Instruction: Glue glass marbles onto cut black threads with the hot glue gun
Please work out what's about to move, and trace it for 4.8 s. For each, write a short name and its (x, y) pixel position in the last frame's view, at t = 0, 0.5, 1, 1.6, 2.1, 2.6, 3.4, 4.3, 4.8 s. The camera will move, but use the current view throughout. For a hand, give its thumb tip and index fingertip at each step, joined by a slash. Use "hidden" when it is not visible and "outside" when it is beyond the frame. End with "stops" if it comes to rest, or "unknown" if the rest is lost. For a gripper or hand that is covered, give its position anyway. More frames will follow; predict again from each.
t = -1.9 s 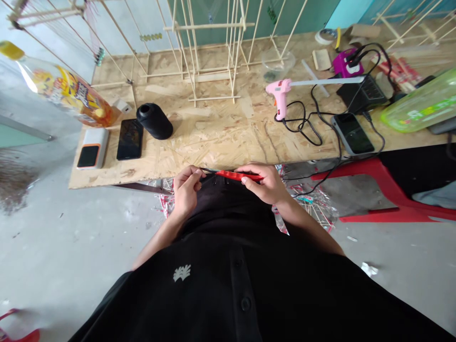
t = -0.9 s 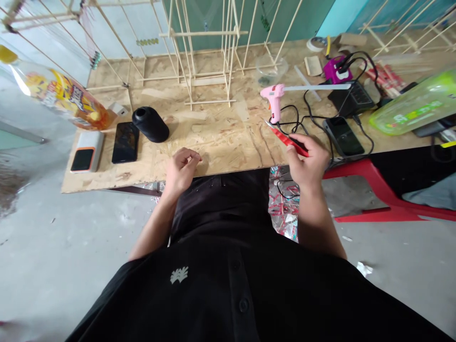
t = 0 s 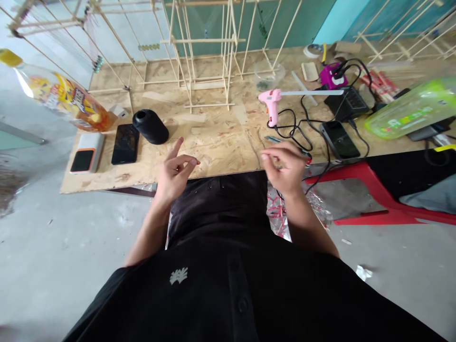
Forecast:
black thread piece: hidden (203, 168) (218, 140) (242, 98) (241, 101) (240, 138) (238, 141) (238, 141) hidden
left hand: (196, 160)/(198, 165) (205, 171)/(206, 172) (201, 168)/(204, 170) (204, 169)/(205, 171) (205, 170)/(205, 171) (205, 170)/(205, 171) (202, 171)/(202, 174) (139, 138)/(136, 143) (160, 121)/(155, 112)
right hand: (264, 155)/(260, 154) (202, 167)/(200, 170) (232, 112)/(236, 118) (255, 67)/(254, 74) (256, 77)/(250, 83) (261, 151)/(256, 155) (252, 187)/(253, 190) (207, 156)/(207, 161) (223, 155)/(222, 162)

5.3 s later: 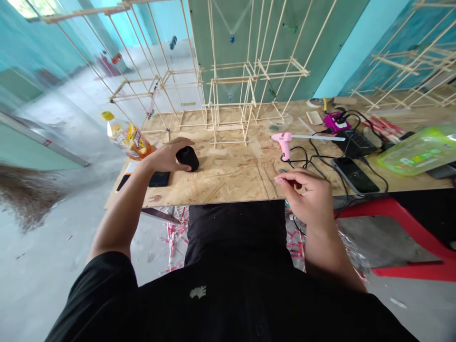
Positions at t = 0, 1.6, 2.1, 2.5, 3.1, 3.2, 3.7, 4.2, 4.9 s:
black thread piece: hidden hidden (248, 175) (228, 178) (231, 181) (231, 178) (229, 160) (235, 164) (241, 172)
left hand: (190, 167)/(196, 146) (199, 175)/(190, 132) (235, 185)/(238, 189) (201, 175)/(207, 175) (225, 183)/(226, 183) (224, 179)/(224, 180) (229, 171)/(227, 169) (241, 178)/(240, 177) (234, 182)/(231, 185)

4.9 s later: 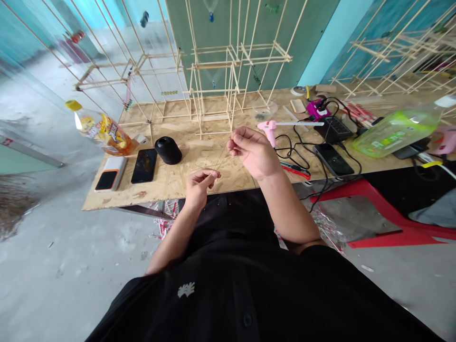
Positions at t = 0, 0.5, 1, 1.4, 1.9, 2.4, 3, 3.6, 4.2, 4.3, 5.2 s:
black thread piece: (225, 161) (223, 172) (230, 167) (229, 167) (231, 166) (228, 166) (219, 173) (213, 182) (219, 188) (216, 187) (207, 191)
left hand: (220, 173)/(218, 176) (214, 174)/(212, 177) (210, 174)/(208, 177) (209, 173)/(207, 176) (205, 171)/(203, 174) (203, 169)/(202, 172) (209, 175)/(212, 177) (205, 183)/(205, 184) (221, 186)/(220, 186) (216, 182)/(214, 182) (208, 189)/(205, 192)
right hand: (231, 136)/(233, 140) (233, 172)/(234, 170) (247, 157)/(250, 157) (252, 156)/(254, 157) (254, 155)/(258, 156) (255, 153)/(260, 156) (226, 174)/(225, 172) (218, 183)/(220, 187) (220, 190)/(221, 195) (218, 192)/(218, 195) (256, 189)/(256, 193)

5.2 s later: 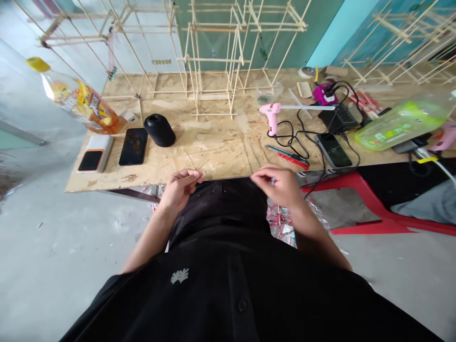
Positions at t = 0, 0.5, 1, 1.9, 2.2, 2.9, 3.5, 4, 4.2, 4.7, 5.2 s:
red utility knife: (289, 157) (293, 159) (245, 186) (229, 188) (229, 187) (230, 186) (230, 185) (230, 185) (236, 176) (309, 156) (299, 158)
black thread piece: (202, 177) (207, 182) (209, 191) (208, 188) (206, 188) (206, 185) (205, 185) (205, 185) (205, 185) (190, 167) (191, 169)
left hand: (202, 174)/(199, 178) (209, 182)/(207, 186) (209, 189)/(208, 192) (208, 190)/(205, 192) (206, 188)/(203, 190) (207, 187)/(207, 188) (205, 185)/(204, 189) (206, 184)/(204, 189) (205, 183)/(204, 188) (190, 165)/(189, 165) (193, 169)/(190, 169)
right hand: (254, 176)/(252, 181) (299, 164)/(297, 156) (257, 186)/(252, 180) (239, 186)/(234, 185) (240, 185)/(235, 184) (241, 184)/(236, 184) (240, 183)/(236, 182) (243, 181)/(239, 182) (252, 175)/(247, 180) (320, 159)/(318, 155) (308, 162)/(311, 155)

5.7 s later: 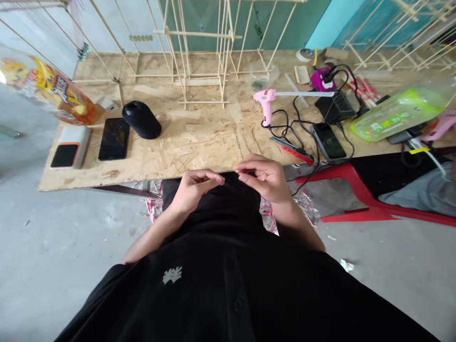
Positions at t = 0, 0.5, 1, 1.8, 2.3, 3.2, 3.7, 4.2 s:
black thread spool: (142, 120) (142, 120) (142, 120) (142, 120) (142, 120) (148, 126) (159, 143) (165, 144)
black thread piece: (229, 175) (223, 171) (230, 108) (228, 147) stops
left hand: (225, 179)/(222, 181) (227, 181)/(225, 186) (227, 190)/(226, 192) (225, 186)/(226, 193) (219, 188)/(217, 194) (159, 142)/(130, 107) (167, 161)/(146, 121) (171, 162)/(152, 121)
right hand: (239, 175)/(235, 170) (222, 158)/(225, 164) (229, 81)/(234, 86) (234, 163)/(230, 164) (236, 183)/(234, 180) (151, 146)/(157, 141) (180, 149)/(181, 156) (237, 104)/(234, 116)

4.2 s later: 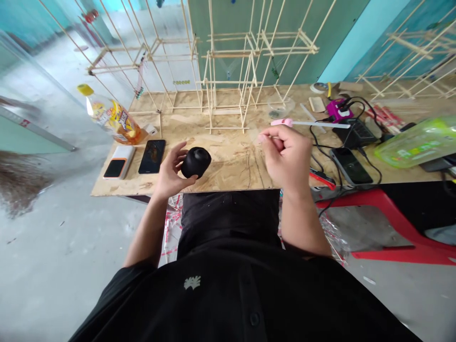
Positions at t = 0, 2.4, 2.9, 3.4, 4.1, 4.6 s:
black thread spool: (196, 162) (184, 150) stops
left hand: (198, 178)/(186, 144) (197, 165)/(168, 127) (234, 158)/(237, 162) (234, 167)/(235, 167) (230, 173)/(233, 157) (242, 172)/(245, 165)
right hand: (263, 134)/(259, 143) (402, 106)/(395, 103) (250, 87)/(249, 104) (236, 85)/(237, 105) (235, 81)/(239, 101) (253, 86)/(241, 106)

